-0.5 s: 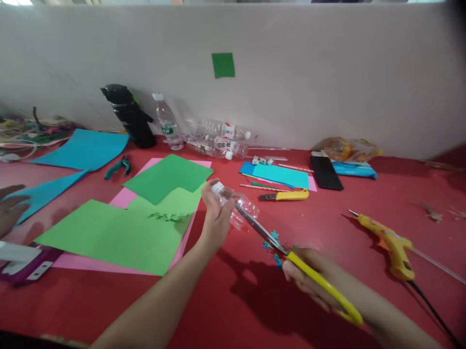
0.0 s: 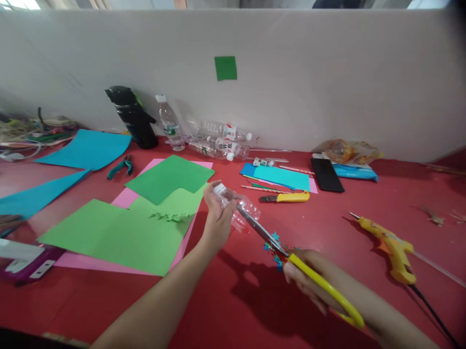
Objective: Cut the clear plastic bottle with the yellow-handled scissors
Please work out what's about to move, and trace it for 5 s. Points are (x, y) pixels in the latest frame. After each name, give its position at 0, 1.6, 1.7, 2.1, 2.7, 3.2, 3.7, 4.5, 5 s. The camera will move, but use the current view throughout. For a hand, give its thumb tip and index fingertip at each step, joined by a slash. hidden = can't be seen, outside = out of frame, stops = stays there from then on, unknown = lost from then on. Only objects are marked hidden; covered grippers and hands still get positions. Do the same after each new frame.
right hand: (281, 266)/(292, 283) (275, 256)/(288, 277) (275, 255)/(291, 276) (284, 257)/(295, 278) (285, 264)/(295, 280) (284, 268)/(296, 283) (276, 264)/(297, 281) (284, 265)/(297, 285) (282, 265)/(299, 284)

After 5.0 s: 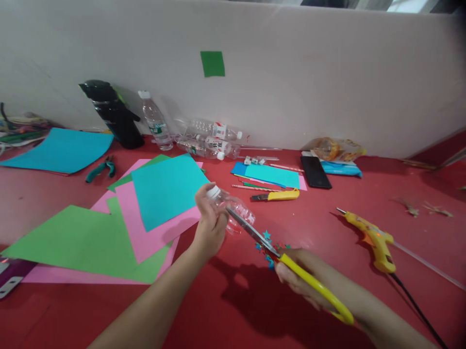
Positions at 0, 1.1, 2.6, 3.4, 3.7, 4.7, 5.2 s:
clear plastic bottle top with white cap: (232, 209) (237, 213) (257, 224) (277, 221) (276, 221) (262, 236) (255, 231)
yellow-handled scissors: (282, 258) (283, 258) (284, 213) (306, 209) (306, 211) (280, 225) (276, 227)
stack of blue, pink and green paper sheets: (165, 194) (165, 194) (165, 194) (144, 200) (134, 205) (146, 206) (146, 206)
left hand: (231, 206)/(217, 187) (232, 212)/(225, 192) (252, 213)/(241, 193) (222, 229)/(209, 212) (203, 223)/(192, 208) (255, 217)/(247, 201) (247, 222)/(246, 197)
right hand: (273, 265)/(289, 282) (269, 264)/(296, 277) (271, 227)/(280, 228) (288, 223)/(295, 230) (288, 226)/(294, 229) (273, 234)/(286, 237) (270, 238)/(280, 238)

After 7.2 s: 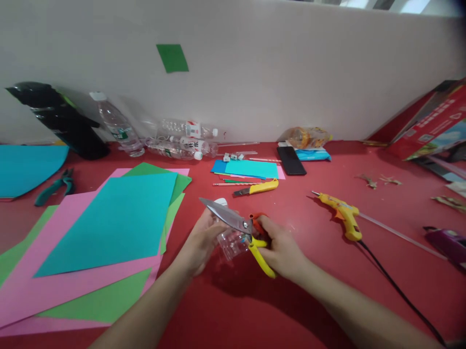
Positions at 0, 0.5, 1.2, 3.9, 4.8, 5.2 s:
clear plastic bottle top with white cap: hidden (207, 205) (193, 205) (200, 207) (203, 207) (208, 210)
yellow-handled scissors: (250, 236) (263, 219) (260, 249) (256, 253) stops
right hand: (252, 246)/(258, 240) (252, 236)/(264, 232) (256, 268)/(270, 265) (247, 263)/(270, 271) stops

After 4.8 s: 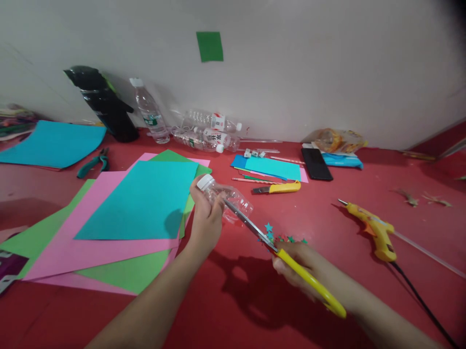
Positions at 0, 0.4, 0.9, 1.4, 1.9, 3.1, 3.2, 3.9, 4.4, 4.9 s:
clear plastic bottle top with white cap: (225, 198) (230, 202) (232, 202) (232, 203) (231, 202) (232, 202) (233, 203) (225, 197) (225, 198) (212, 192)
yellow-handled scissors: (279, 252) (279, 252) (281, 251) (281, 252) (282, 251) (280, 247) (281, 247) (285, 238) (284, 238) (285, 243)
left hand: (224, 192)/(212, 183) (230, 194)/(217, 180) (231, 198)/(217, 180) (232, 199)/(217, 179) (230, 198)/(215, 178) (234, 200)/(219, 179) (234, 199)/(219, 178) (223, 194)/(209, 172) (220, 194)/(210, 174) (211, 183)/(194, 171)
right hand: (273, 258)/(291, 274) (271, 259)/(291, 273) (273, 262)/(289, 273) (271, 262)/(293, 276) (271, 260)/(288, 275) (274, 254)/(285, 270) (273, 256)/(286, 272) (276, 250)/(289, 263) (273, 249)/(286, 260) (280, 269)/(292, 267)

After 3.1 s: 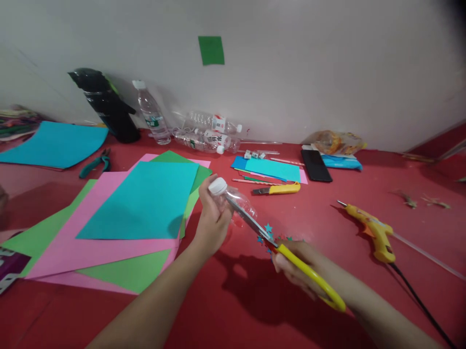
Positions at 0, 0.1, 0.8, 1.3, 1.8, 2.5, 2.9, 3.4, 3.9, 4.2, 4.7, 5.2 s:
clear plastic bottle top with white cap: (232, 203) (233, 204) (225, 197) (225, 198) (212, 193) (218, 196) (218, 196) (217, 194) (220, 195) (220, 195) (228, 200) (228, 199)
yellow-handled scissors: (280, 247) (281, 247) (284, 238) (283, 239) (285, 244) (279, 247) (278, 248) (277, 249) stops
left hand: (234, 201)/(220, 180) (234, 200)/(219, 179) (224, 195)/(209, 173) (220, 195)/(210, 174) (211, 184)/(195, 172) (219, 187)/(200, 174) (218, 187)/(201, 174) (215, 187)/(198, 171) (218, 187)/(203, 172) (220, 188)/(204, 173) (227, 193)/(214, 179) (228, 194)/(214, 176)
right hand: (273, 254)/(284, 271) (272, 256)/(285, 272) (275, 250)/(288, 264) (273, 249)/(285, 260) (279, 269)/(291, 267) (273, 268)/(289, 269) (275, 266)/(288, 269) (267, 262)/(290, 269) (271, 262)/(287, 271) (266, 261)/(289, 270) (271, 258)/(287, 272) (267, 260)/(288, 271)

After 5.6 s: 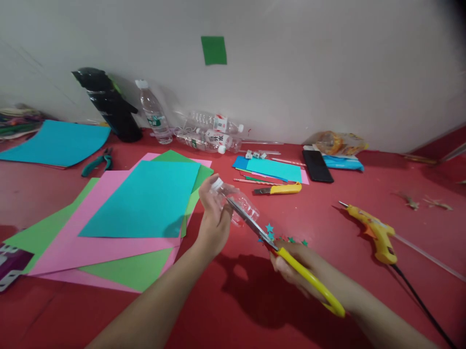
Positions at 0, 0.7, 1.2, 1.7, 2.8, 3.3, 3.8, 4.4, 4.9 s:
clear plastic bottle top with white cap: (234, 202) (233, 201) (236, 203) (236, 203) (227, 199) (226, 199) (224, 196) (221, 193) (217, 195)
yellow-handled scissors: (280, 251) (280, 250) (281, 251) (282, 251) (285, 246) (284, 245) (282, 248) (283, 237) (284, 241)
right hand: (274, 258)/(288, 273) (273, 257)/(287, 273) (270, 257)/(290, 272) (269, 258)/(290, 271) (279, 251)/(286, 272) (274, 249)/(287, 269) (274, 256)/(285, 274) (275, 246)/(289, 259) (276, 258)/(290, 264)

